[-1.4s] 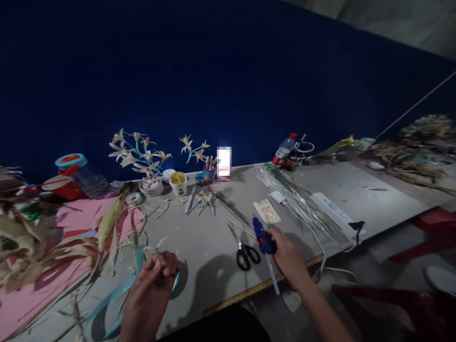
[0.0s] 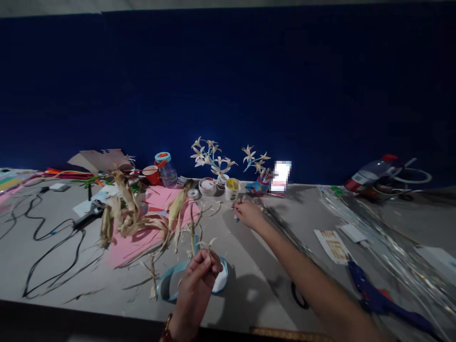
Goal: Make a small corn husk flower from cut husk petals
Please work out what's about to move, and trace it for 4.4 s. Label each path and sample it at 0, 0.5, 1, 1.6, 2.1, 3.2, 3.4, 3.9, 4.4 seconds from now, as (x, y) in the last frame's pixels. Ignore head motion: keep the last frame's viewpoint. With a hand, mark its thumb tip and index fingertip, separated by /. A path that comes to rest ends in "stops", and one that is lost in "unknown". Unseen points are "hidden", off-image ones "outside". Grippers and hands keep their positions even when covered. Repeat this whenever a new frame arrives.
small unfinished corn husk flower: (207, 247) (207, 238) (229, 244) (242, 248) (247, 254) stops
cut corn husk petal: hidden (235, 221) (244, 254) (264, 257) (254, 250) (254, 259) (254, 255) (256, 258) (259, 262)
left hand: (211, 257)/(211, 266) (209, 246)/(208, 251) (232, 254)/(232, 262) (247, 261)/(244, 268) (251, 265)/(248, 271) stops
right hand: (232, 210)/(232, 207) (238, 224)/(232, 224) (249, 255)/(254, 252) (261, 255)/(262, 257) (258, 255)/(257, 255) (256, 254)/(254, 255) (255, 253)/(255, 249) (254, 259)/(255, 260) (254, 259)/(255, 260)

